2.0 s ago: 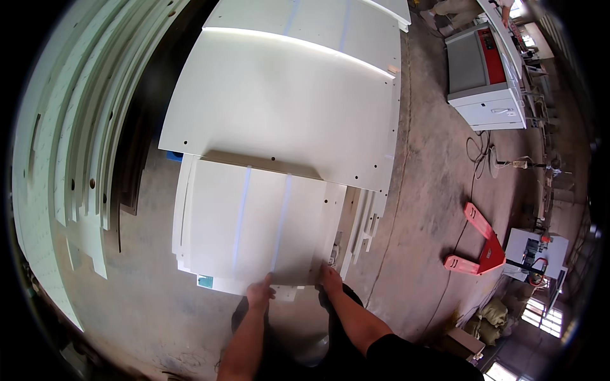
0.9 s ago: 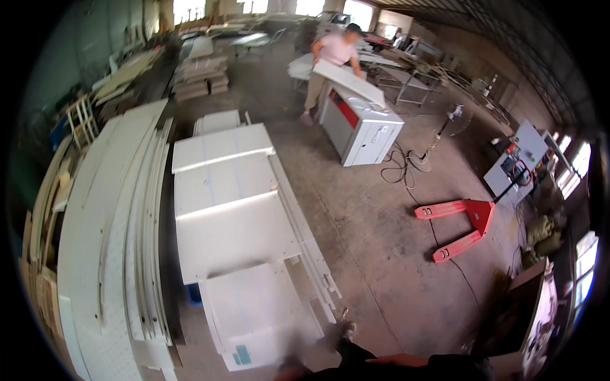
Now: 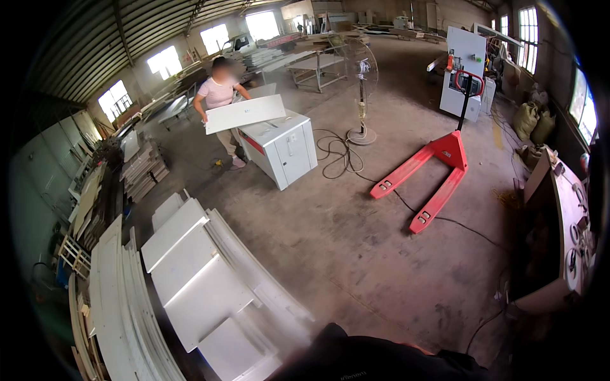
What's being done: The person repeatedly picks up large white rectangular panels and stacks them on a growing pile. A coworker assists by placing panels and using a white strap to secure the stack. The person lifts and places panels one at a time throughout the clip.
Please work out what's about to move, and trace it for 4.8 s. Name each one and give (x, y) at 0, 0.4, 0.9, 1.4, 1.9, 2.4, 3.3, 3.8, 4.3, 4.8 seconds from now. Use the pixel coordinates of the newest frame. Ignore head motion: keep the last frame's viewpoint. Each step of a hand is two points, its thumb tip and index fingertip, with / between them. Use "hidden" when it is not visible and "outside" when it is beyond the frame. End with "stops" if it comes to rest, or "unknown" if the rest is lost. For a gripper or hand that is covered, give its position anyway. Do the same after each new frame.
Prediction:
left hand: (302, 338)/(302, 338) (294, 327)/(296, 330) (310, 249)/(310, 251) (313, 226)/(312, 228) (313, 193)/(314, 197) (311, 161)/(311, 166) (311, 175)/(312, 177) (320, 168)/(319, 171) (309, 179)/(310, 182) (322, 166)/(322, 169)
right hand: (391, 331)/(391, 333) (391, 303)/(390, 308) (385, 245)/(385, 249) (390, 215)/(391, 217) (372, 175)/(375, 180) (381, 182)/(383, 184) (378, 157)/(379, 162) (380, 165)/(382, 170) (375, 159)/(376, 163) (377, 155)/(378, 159)

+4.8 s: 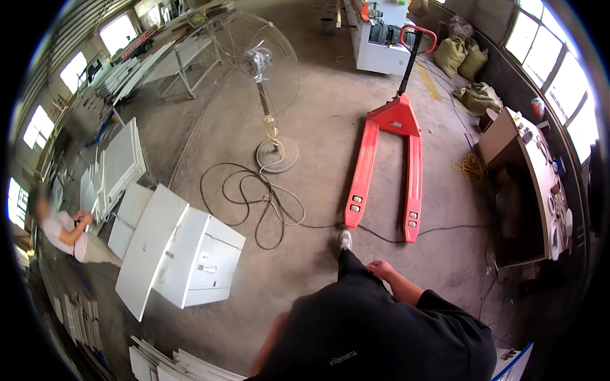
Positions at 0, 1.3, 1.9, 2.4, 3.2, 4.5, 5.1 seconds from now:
left hand: (292, 319)/(292, 317) (283, 251)/(282, 254) (307, 242)/(305, 244) (329, 257)/(330, 259) (325, 297)/(325, 296) (251, 313)/(253, 313) (234, 319)/(236, 320)
right hand: (369, 268)/(370, 270) (381, 200)/(380, 205) (360, 180)/(360, 186) (334, 174)/(336, 177) (303, 211)/(309, 210) (249, 232)/(254, 233) (260, 240)/(268, 239)

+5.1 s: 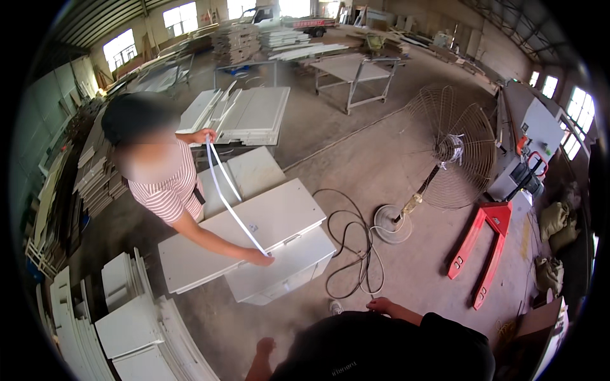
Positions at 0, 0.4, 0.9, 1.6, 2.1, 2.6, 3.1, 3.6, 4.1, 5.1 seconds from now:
left hand: (275, 340)/(275, 341) (290, 338)/(289, 336) (278, 348)/(276, 350) (292, 349)/(292, 348) (279, 346)/(280, 346) (287, 348)/(287, 349) (282, 348)/(282, 348) (284, 347)/(283, 347) (287, 353)/(286, 353) (284, 345)/(284, 345)

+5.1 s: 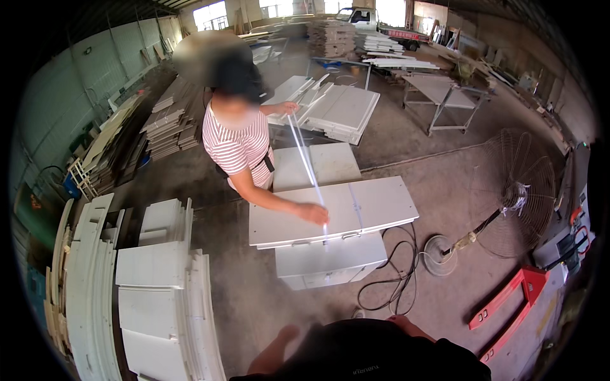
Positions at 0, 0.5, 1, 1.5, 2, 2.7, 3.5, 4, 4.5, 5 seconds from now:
long strapped bundle of white panels: (334, 211) (334, 211) (334, 211) (334, 211) (334, 211) (373, 168) (356, 178) (341, 187) (305, 206) (242, 268)
left hand: (298, 331)/(298, 332) (299, 338)/(297, 337) (288, 337)/(289, 335) (291, 330)/(292, 331) (343, 298)/(341, 300) (337, 304)/(334, 307) (362, 296)/(356, 301) (347, 290)/(345, 294) (306, 241)/(311, 241) (272, 294)/(278, 289)
right hand: (385, 322)/(386, 322) (385, 322)/(386, 322) (387, 314)/(387, 317) (390, 295)/(392, 296) (406, 246)/(405, 249) (414, 208)/(416, 209) (407, 202)/(407, 214) (410, 203)/(408, 214) (413, 236)/(406, 245) (383, 254)/(376, 260)

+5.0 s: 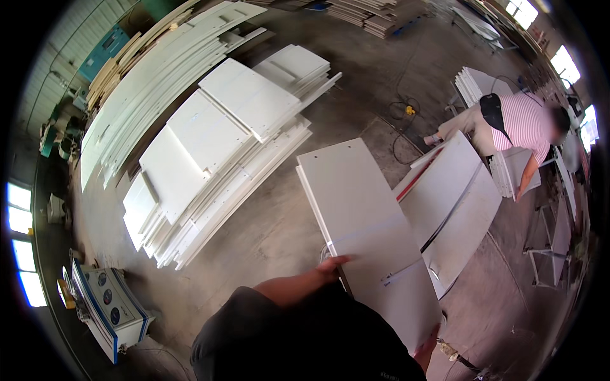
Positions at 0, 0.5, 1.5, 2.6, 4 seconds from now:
long strapped bundle of white panels: (374, 243) (267, 257) (160, 185) (159, 178) (159, 178)
left hand: (348, 258)/(356, 256) (235, 267)/(244, 265) (158, 228)/(164, 229) (196, 267)/(197, 265) (285, 261)/(287, 259)
right hand: (434, 323)/(425, 317) (366, 306)/(366, 300) (177, 226)/(183, 226) (255, 324)/(255, 325) (306, 341)/(307, 342)

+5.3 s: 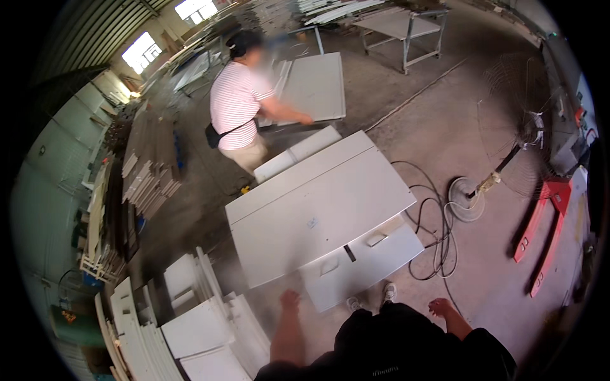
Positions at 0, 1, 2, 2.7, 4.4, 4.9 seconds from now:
wide white panel: (320, 215) (323, 230) stops
left hand: (289, 290)/(293, 290) (289, 283)/(290, 283) (359, 330)/(359, 330) (354, 330)/(353, 329) (345, 333)/(342, 328) (352, 328)/(351, 326)
right hand: (429, 306)/(429, 308) (420, 311)/(419, 311) (444, 293)/(442, 295) (443, 288)/(443, 288) (437, 296)/(437, 296) (419, 231)/(422, 228)

